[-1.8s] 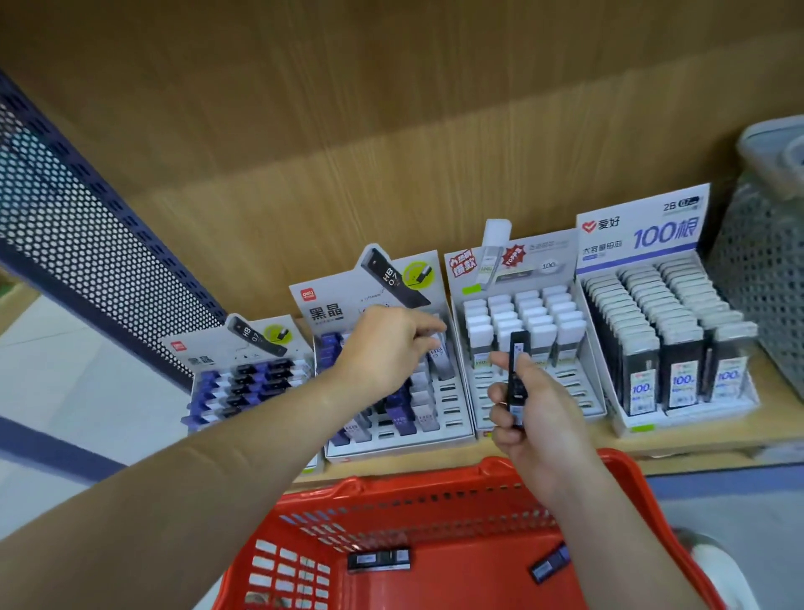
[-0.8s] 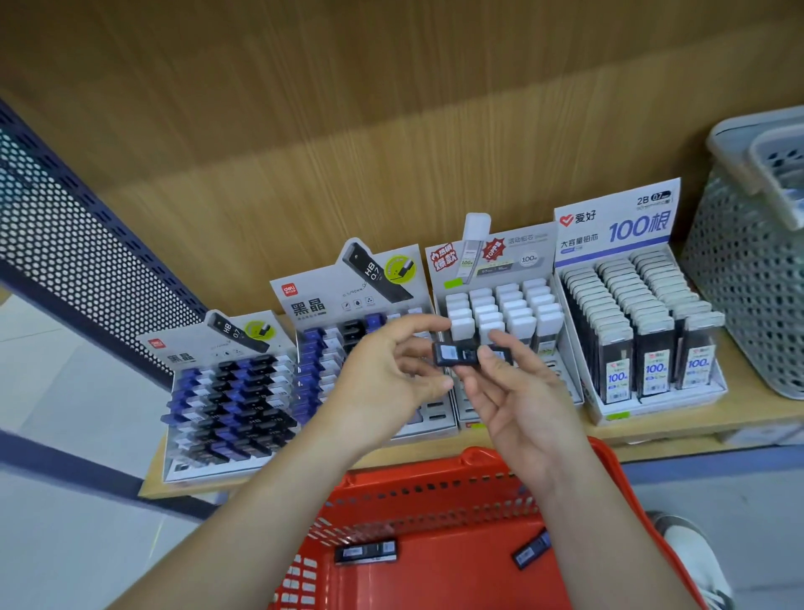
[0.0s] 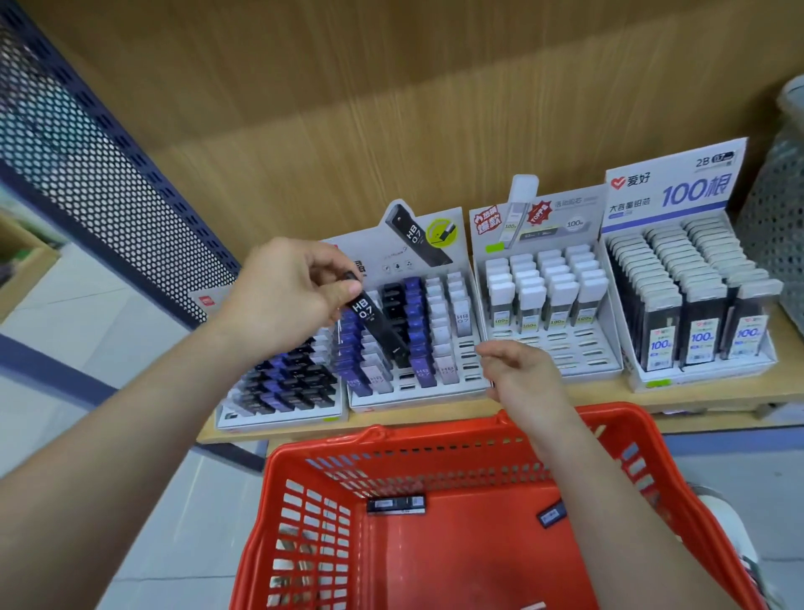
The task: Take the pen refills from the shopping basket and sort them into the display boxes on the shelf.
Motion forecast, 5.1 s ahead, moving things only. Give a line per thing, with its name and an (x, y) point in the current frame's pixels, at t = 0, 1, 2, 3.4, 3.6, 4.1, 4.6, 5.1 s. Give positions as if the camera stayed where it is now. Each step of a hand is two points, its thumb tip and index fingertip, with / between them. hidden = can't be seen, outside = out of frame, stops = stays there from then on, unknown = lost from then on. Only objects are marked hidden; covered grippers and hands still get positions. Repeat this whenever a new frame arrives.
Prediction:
black refill case: (376, 321) (403, 358) (402, 348) (402, 348) (402, 348) (402, 348) (402, 348) hidden
black refill case: (396, 503) (396, 503) (399, 503) (395, 505) (350, 446) (374, 368) (396, 372) (399, 371)
light grey refill case: (398, 512) (398, 512) hidden (437, 489) (427, 496) (457, 433) (483, 409) (488, 414)
purple refill case: (555, 512) (555, 512) (551, 514) hidden (417, 470) (465, 431) (498, 404) (499, 408)
left hand: (357, 284)/(361, 284) (389, 345)/(398, 339) (404, 541)/(400, 489) (429, 478)/(418, 428) (368, 421)/(356, 395) (347, 336)/(339, 360) (392, 356)/(388, 358) (397, 348)/(397, 345)
right hand: (488, 357)/(471, 349) (477, 386)/(458, 364) (570, 536)/(537, 490) (394, 461)/(370, 502) (371, 483)/(351, 479) (432, 394)/(417, 396) (469, 381)/(449, 373) (466, 416)/(479, 403)

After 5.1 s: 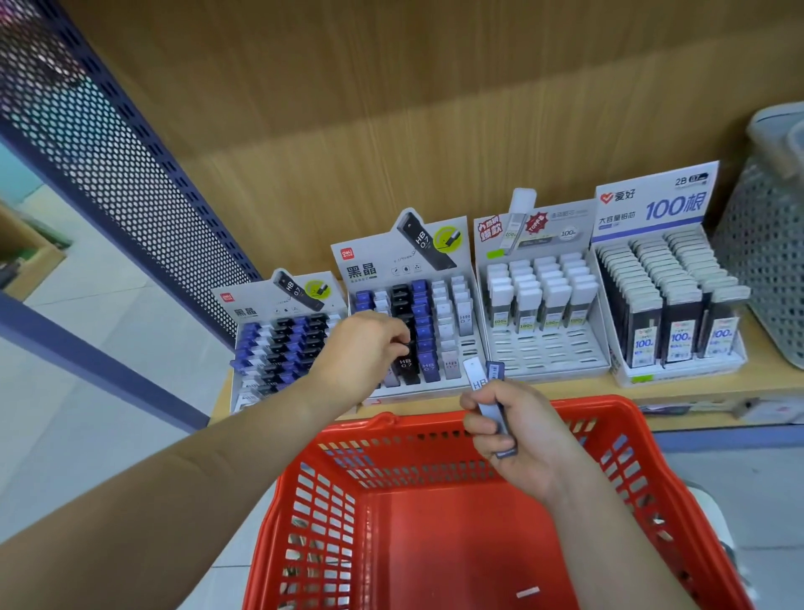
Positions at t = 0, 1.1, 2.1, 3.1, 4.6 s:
light grey refill case: (487, 404) (428, 339) (464, 313) hidden hidden
purple refill case: (499, 396) (430, 359) (514, 377) (510, 343) (217, 384)
left hand: (406, 342)/(405, 340) (386, 329)/(388, 337) (454, 289)/(456, 287) (489, 303)/(493, 310) (207, 377)/(218, 375)
right hand: (468, 403)/(481, 391) (438, 354)/(424, 346) (518, 382)/(520, 366) (520, 346)/(525, 333) (308, 407)/(290, 365)

